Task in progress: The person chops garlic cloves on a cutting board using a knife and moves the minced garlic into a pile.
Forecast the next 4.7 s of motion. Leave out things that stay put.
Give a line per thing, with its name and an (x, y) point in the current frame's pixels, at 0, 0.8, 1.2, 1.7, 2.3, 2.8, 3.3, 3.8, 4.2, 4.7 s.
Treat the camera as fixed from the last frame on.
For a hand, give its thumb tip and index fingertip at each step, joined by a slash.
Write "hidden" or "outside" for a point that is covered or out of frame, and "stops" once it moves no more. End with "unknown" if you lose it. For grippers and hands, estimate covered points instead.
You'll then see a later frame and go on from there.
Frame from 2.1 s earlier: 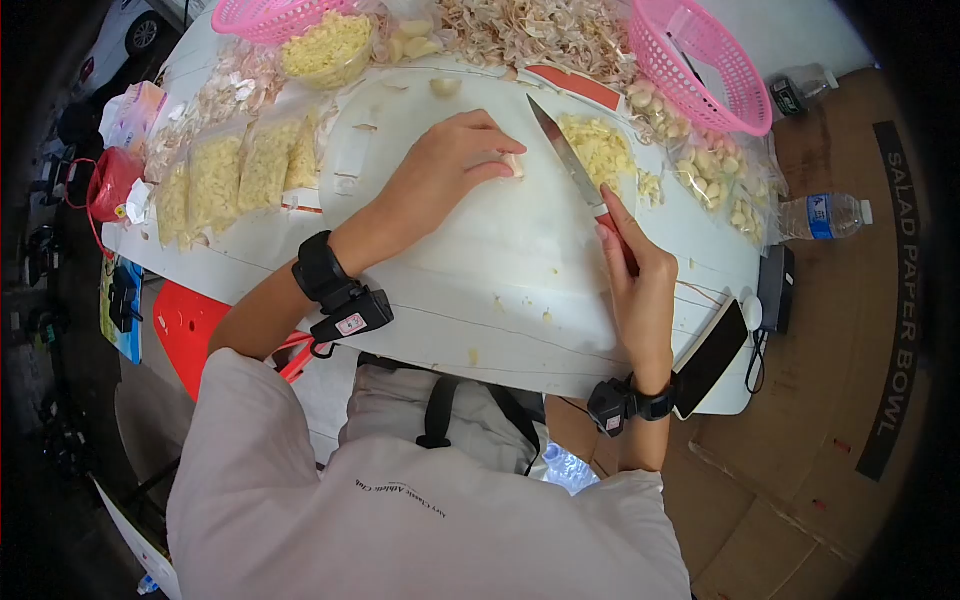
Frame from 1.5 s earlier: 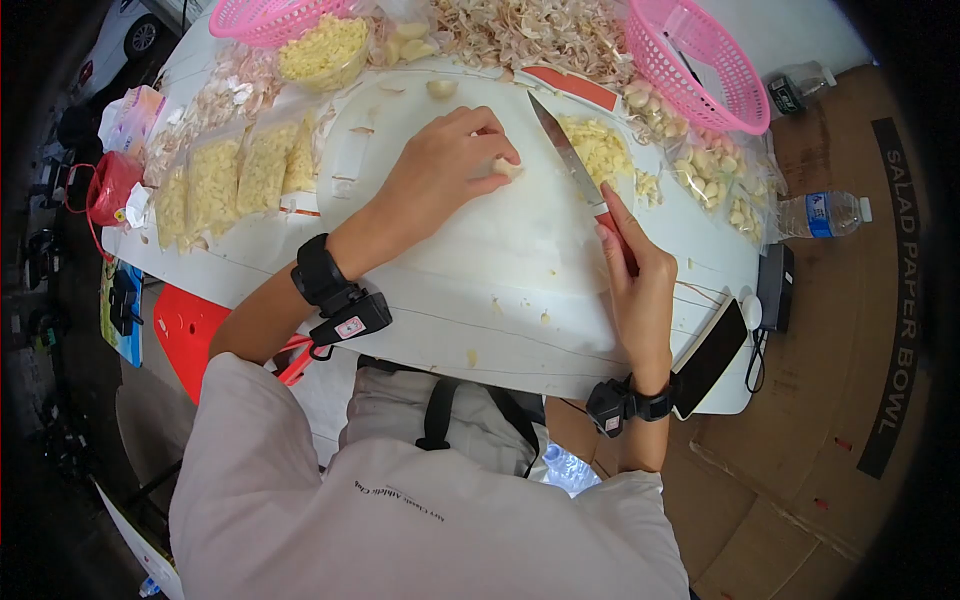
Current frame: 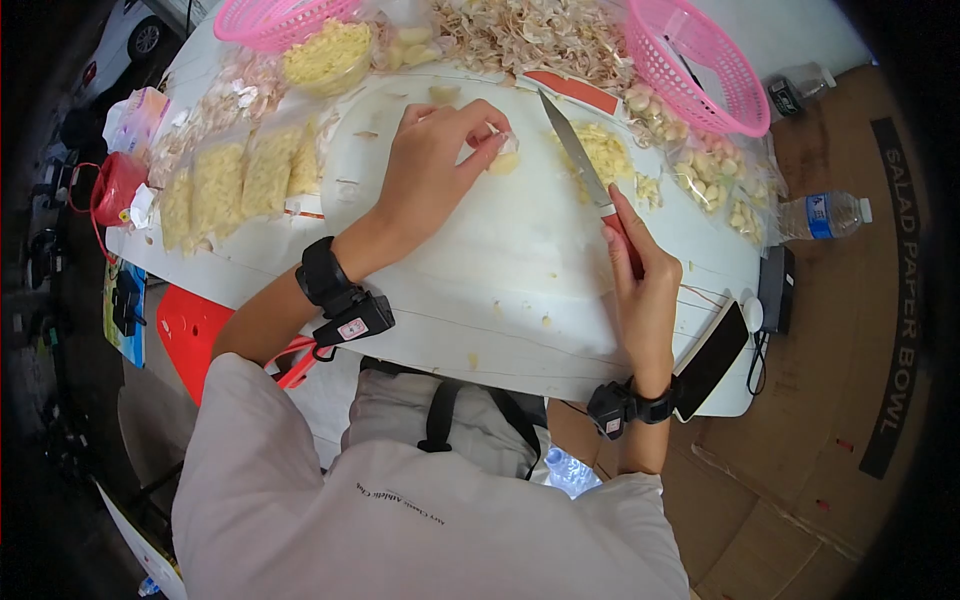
red-handled knife: (594, 184) (561, 206) (559, 212) (584, 197) (577, 199) (567, 207) stops
garlic clove: (504, 160) (495, 155) (499, 156) (496, 132) (503, 142) (507, 148) stops
papery piece of garlic skin: (504, 142) (492, 141) (492, 143) (491, 124) (493, 133) (496, 137) (507, 144) (506, 149) (518, 143) (466, 121)
left hand: (495, 142)/(495, 131) (485, 141)/(474, 137) (485, 143)/(474, 140) (487, 125)/(473, 120) (480, 134)/(483, 123) (483, 133)/(489, 128) (492, 152)/(494, 126) (496, 158)/(495, 145) (501, 147)/(502, 134) (451, 134)/(470, 110)
right hand: (607, 233)/(615, 187) (584, 249)/(583, 211) (582, 250)/(578, 214) (596, 239)/(599, 203) (594, 243)/(595, 205) (587, 246)/(587, 211) stops

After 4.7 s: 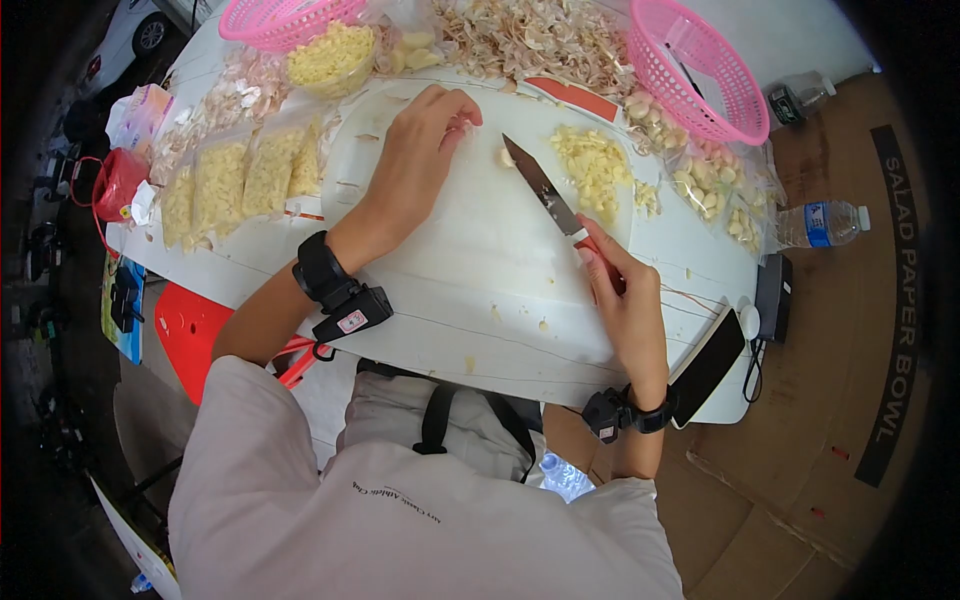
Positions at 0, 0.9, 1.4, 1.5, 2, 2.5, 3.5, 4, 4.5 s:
red-handled knife: (564, 217) (565, 215) (575, 210) (591, 200) (589, 199) (589, 201) (569, 206) (559, 208) (554, 204)
left hand: (451, 138)/(470, 115) (429, 131)/(475, 84) (483, 162)/(489, 133) (499, 171)/(502, 141) (506, 178)/(505, 156) (486, 168)/(510, 145) (482, 160)/(478, 141) (488, 164)/(484, 148) (490, 160)/(486, 149)
right hand: (583, 256)/(584, 219) (584, 253)/(584, 219) (588, 252)/(590, 217) (601, 245)/(605, 209) (604, 242)/(609, 206) (604, 243)/(609, 205) (593, 247)/(594, 209) (579, 252)/(582, 201) (574, 252)/(574, 200)

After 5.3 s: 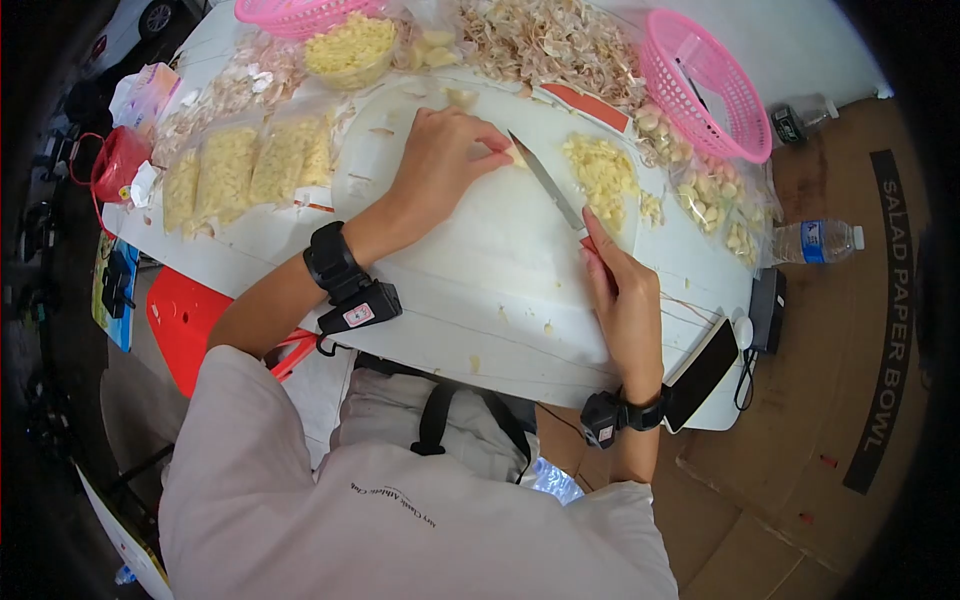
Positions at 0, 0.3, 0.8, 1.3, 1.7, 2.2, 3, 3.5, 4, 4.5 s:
garlic clove: (516, 156) (517, 157) (517, 154) (518, 156) (518, 156) (519, 156) (520, 158) (525, 176) stops
left hand: (501, 159)/(499, 146) (502, 159)/(501, 144) (502, 157)/(502, 143) (503, 157)/(502, 145) (503, 158)/(501, 144) (504, 159)/(500, 145) (506, 162)/(506, 149) (513, 179)/(512, 166) stops

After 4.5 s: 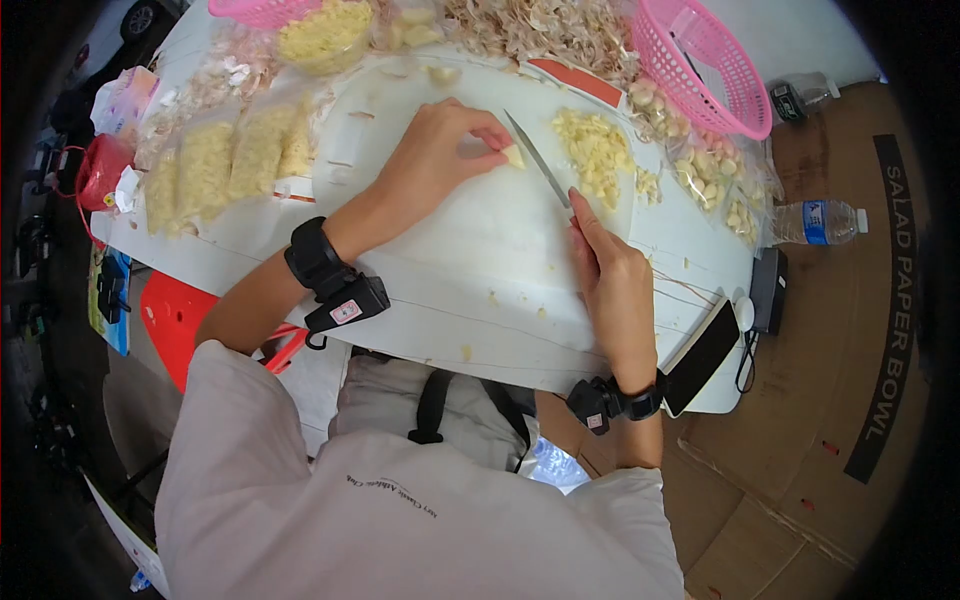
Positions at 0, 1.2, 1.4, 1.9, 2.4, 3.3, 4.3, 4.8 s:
red-handled knife: (559, 192) (565, 194) (563, 193) (565, 193) (563, 193) (561, 192) (552, 188) (541, 173)

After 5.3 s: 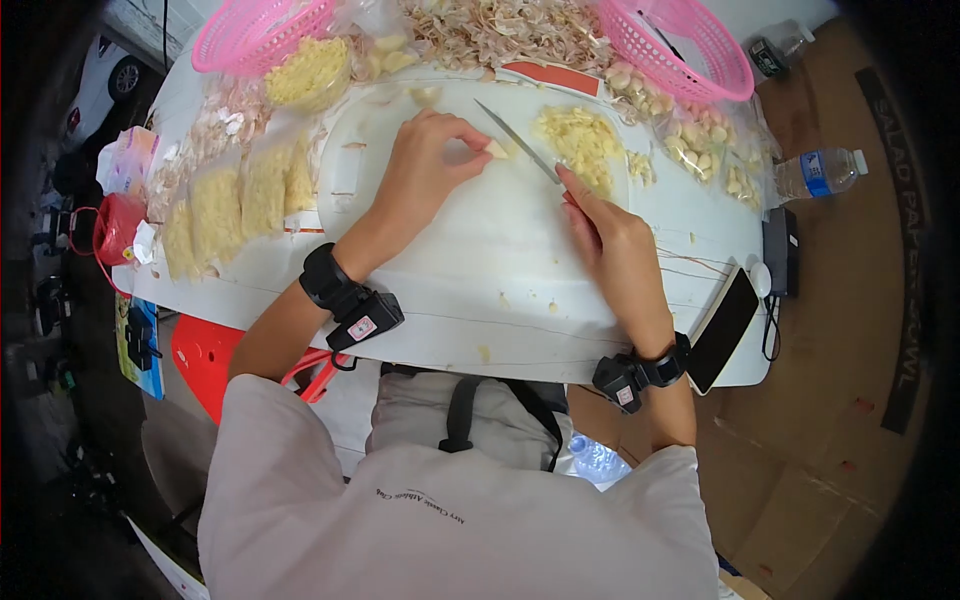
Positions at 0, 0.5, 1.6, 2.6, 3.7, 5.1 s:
red-handled knife: (545, 167) (540, 177) (543, 183) (540, 184) (559, 193) (550, 193)
garlic clove: (497, 150) (497, 150) (495, 151) (495, 152) (516, 172) (499, 167)
left hand: (481, 156)/(476, 144) (483, 158)/(480, 144) (482, 157)/(477, 143) (481, 158)/(480, 144) (502, 177)/(505, 155) (492, 181)/(492, 161)
right hand: (565, 211)/(560, 166) (560, 225)/(558, 174) (565, 237)/(566, 183) (557, 237)/(556, 189) (578, 223)/(574, 187) (575, 233)/(567, 192)

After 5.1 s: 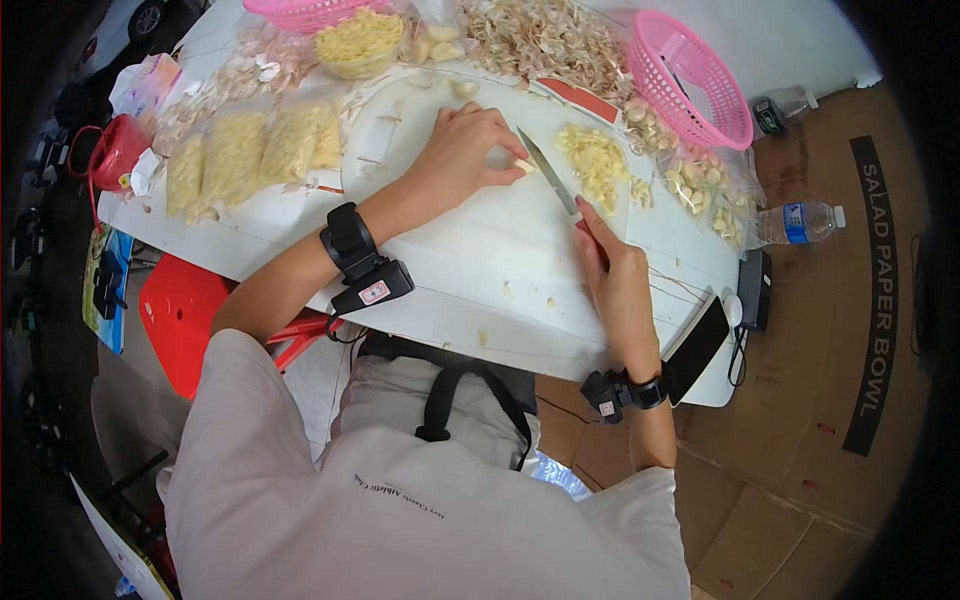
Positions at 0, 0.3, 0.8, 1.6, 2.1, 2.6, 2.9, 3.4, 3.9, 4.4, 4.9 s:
red-handled knife: (566, 198) (566, 196) (558, 201) (601, 169) (578, 200) (581, 187) (577, 218) (558, 218) (553, 217) (551, 215) (551, 208)
right hand: (582, 237)/(580, 199) (582, 234)/(583, 194) (572, 242)/(569, 202) (609, 201)/(609, 162) (590, 232)/(591, 198) (590, 215)/(597, 186) (588, 255)/(596, 215) (566, 261)/(573, 210) (563, 269)/(569, 213) (560, 269)/(566, 212) (568, 254)/(564, 204)

